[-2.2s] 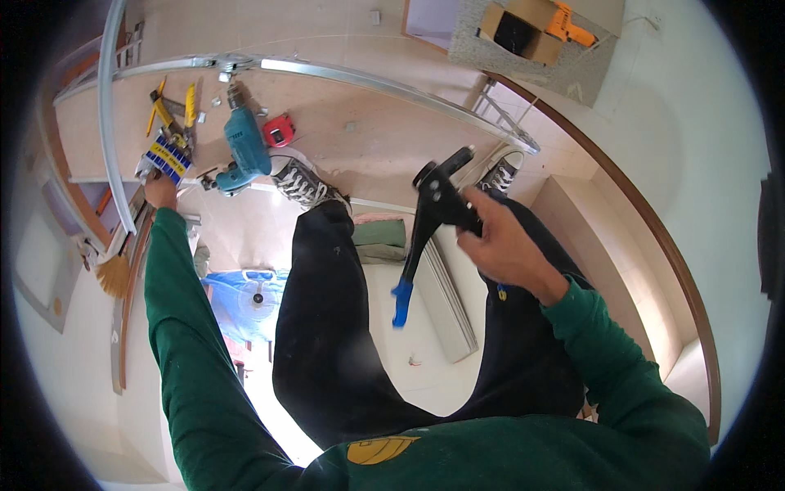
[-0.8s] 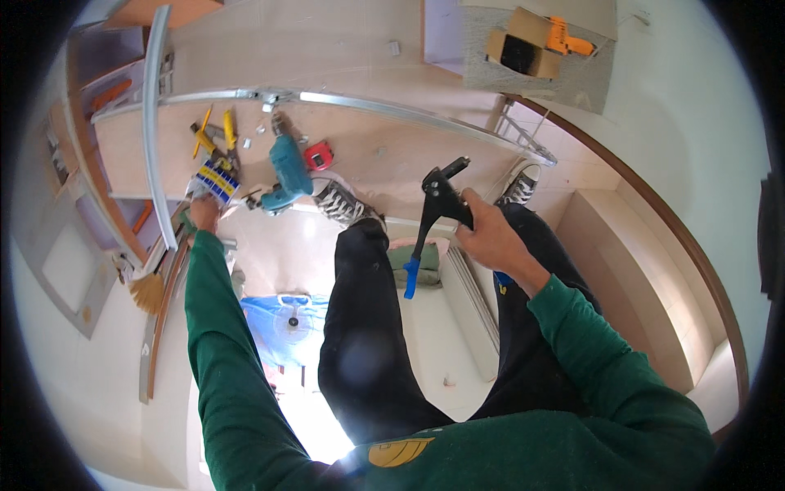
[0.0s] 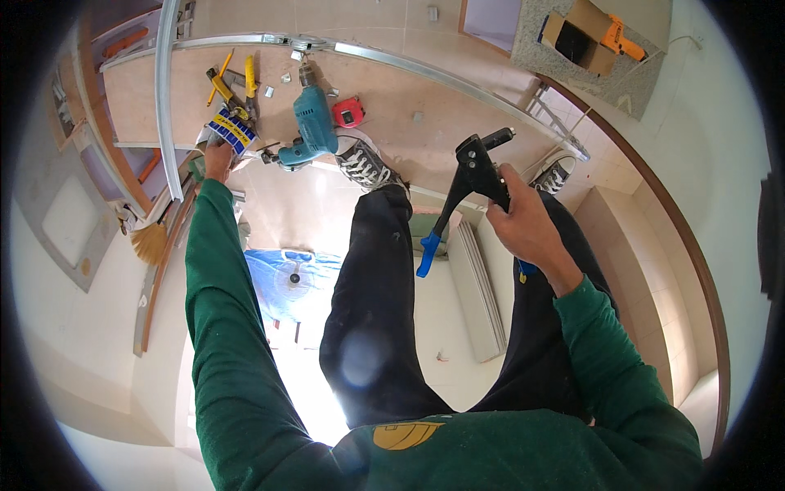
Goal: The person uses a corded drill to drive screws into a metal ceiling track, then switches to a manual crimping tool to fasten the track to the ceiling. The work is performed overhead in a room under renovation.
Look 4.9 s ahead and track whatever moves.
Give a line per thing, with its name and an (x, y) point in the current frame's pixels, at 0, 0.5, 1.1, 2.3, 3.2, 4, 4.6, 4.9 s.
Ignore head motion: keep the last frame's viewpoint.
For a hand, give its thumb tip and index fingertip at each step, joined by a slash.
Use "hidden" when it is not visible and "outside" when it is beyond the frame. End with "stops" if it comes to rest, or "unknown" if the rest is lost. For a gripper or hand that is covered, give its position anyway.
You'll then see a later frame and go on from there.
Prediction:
left hand: (229, 141)/(231, 138) (226, 142)/(222, 142) (228, 140)/(225, 140) outside unknown

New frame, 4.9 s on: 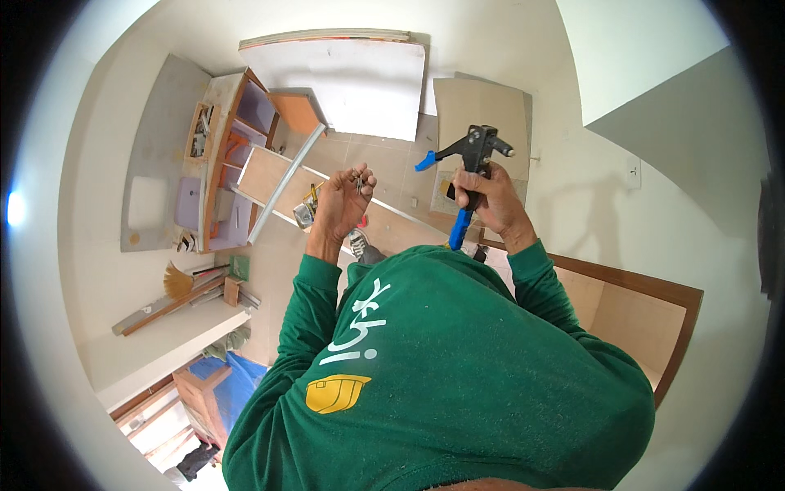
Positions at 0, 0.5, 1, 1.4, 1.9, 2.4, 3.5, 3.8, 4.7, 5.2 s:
black hand riveter with blue grips: (476, 150) (448, 142) (447, 140) (442, 150) (444, 156) (441, 166) (427, 168) (417, 153) (446, 142) (455, 139)
small silver blind rivet: (359, 183) (413, 167) (415, 178) (424, 184) (423, 184) (412, 140) hidden hidden hidden hidden
left hand: (348, 165)/(365, 166) (413, 168)/(421, 183) (403, 163)/(415, 183) (427, 192)/(422, 197) (426, 191)/(424, 197) (396, 132)/(404, 129) (386, 158)/(392, 173) (410, 171)/(421, 173) (426, 166)/(432, 165) (425, 156)/(435, 175)
right hand: (461, 175)/(463, 175) (425, 162)/(440, 143) (425, 164)/(438, 156) (427, 174)/(440, 168) (434, 177)/(446, 175) (440, 186)/(444, 199) (428, 190)/(429, 201) (423, 175)/(424, 190) (459, 181)/(471, 185) (462, 176)/(473, 187)

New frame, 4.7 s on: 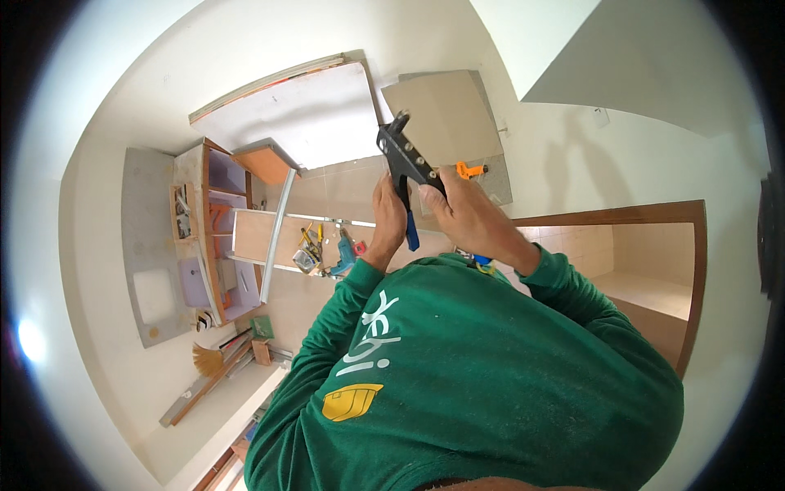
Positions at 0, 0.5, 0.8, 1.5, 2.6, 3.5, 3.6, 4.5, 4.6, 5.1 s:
black hand riveter with blue grips: (404, 153) (410, 148) (418, 137) (406, 140) (409, 149) (409, 205) (409, 205) (411, 214) (411, 215) (420, 221)
left hand: (394, 181)/(400, 178) (390, 173)/(406, 186) (401, 180)/(416, 191) (390, 180)/(403, 192) (392, 190)/(402, 202) (377, 167)/(382, 166) (378, 168)/(383, 167) (381, 171)/(384, 176) (382, 173)/(386, 176) (397, 188)/(398, 190)
right hand: (425, 188)/(439, 186) (427, 182)/(441, 187) (431, 173)/(443, 183) (426, 172)/(440, 179) (434, 187)/(453, 187) (439, 235)/(448, 224) (438, 236)/(448, 224) (438, 245)/(448, 234) (438, 245)/(448, 233) (446, 253)/(455, 240)

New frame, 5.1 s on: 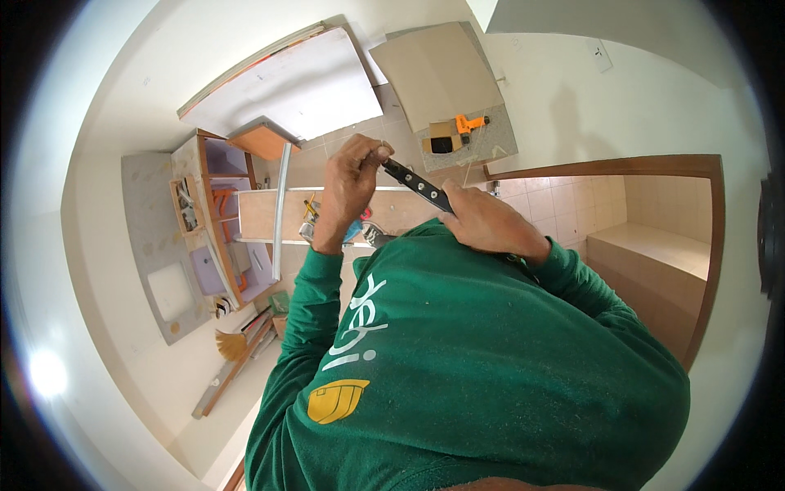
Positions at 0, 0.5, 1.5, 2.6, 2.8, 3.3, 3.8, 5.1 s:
black hand riveter with blue grips: (415, 183) (413, 170) (370, 102) (357, 93) (357, 103) (352, 117) (331, 122) (395, 133)
left hand: (383, 149)/(385, 152) (384, 137)/(387, 141) (383, 122)/(390, 142) (376, 180)/(364, 189) (376, 183)/(368, 192) (373, 199)/(365, 202) (364, 201)/(358, 204) (318, 137)/(333, 141)
right hand: (447, 215)/(456, 200) (435, 201)/(446, 192) (394, 180)/(403, 142) (377, 166)/(382, 161) (386, 152)/(392, 141) (388, 170)/(387, 157) (381, 184)/(380, 171) (407, 137)/(409, 159)

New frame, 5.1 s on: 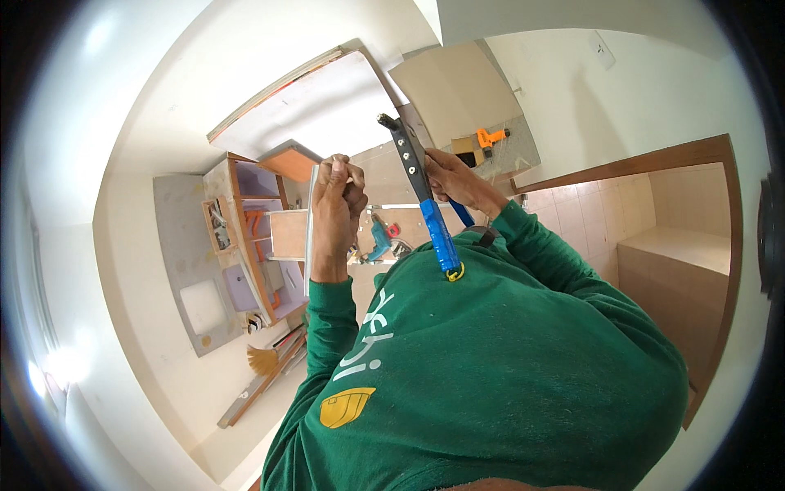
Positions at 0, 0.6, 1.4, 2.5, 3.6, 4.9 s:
black hand riveter with blue grips: (410, 153) (402, 170) (403, 170) (403, 165) (580, 159) hidden
small silver blind rivet: hidden (350, 134) (361, 138) (362, 132) (619, 115) hidden
left hand: (339, 160)/(353, 164) (341, 132)/(347, 125) (353, 139)/(357, 131) (353, 132)/(358, 126) (507, 246)/(482, 196) unknown
right hand: (420, 156)/(424, 176) (414, 170)/(413, 186) (414, 172)/(412, 188) (415, 165)/(412, 186) (568, 161)/(551, 154) unknown

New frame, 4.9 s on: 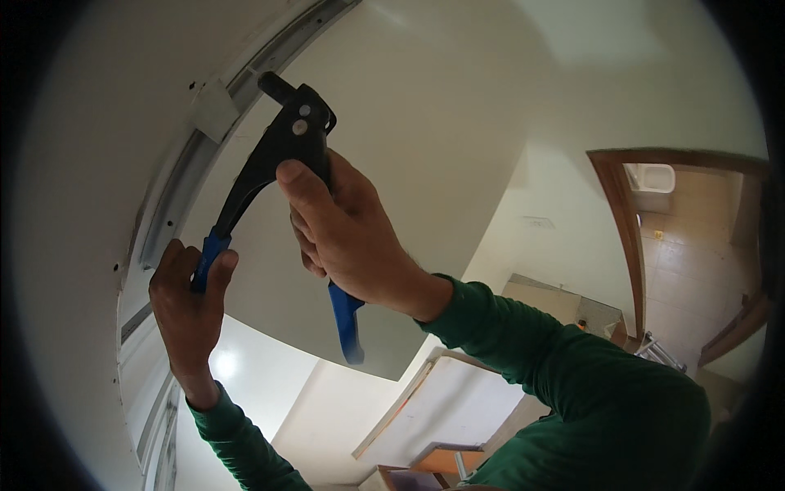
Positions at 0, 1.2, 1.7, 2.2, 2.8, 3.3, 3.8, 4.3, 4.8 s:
black hand riveter with blue grips: (292, 141) (246, 166) (306, 254) hidden hidden hidden (349, 242) hidden hidden
left hand: (234, 254)/(204, 281) (190, 279)/(175, 303) (165, 271)/(162, 290) (312, 369)/(291, 376) (363, 391)/(338, 392) (375, 393)/(345, 392) (383, 396)/(351, 392) (389, 397)/(353, 390) (386, 393)/(349, 381)
right hand: (285, 170)/(287, 194) (250, 190)/(253, 202) (255, 178)/(233, 194) (286, 253)/(284, 259) (338, 253)/(340, 248) (320, 258)/(325, 255) (345, 253)/(350, 249) (321, 259)/(327, 256) (314, 260)/(320, 261)

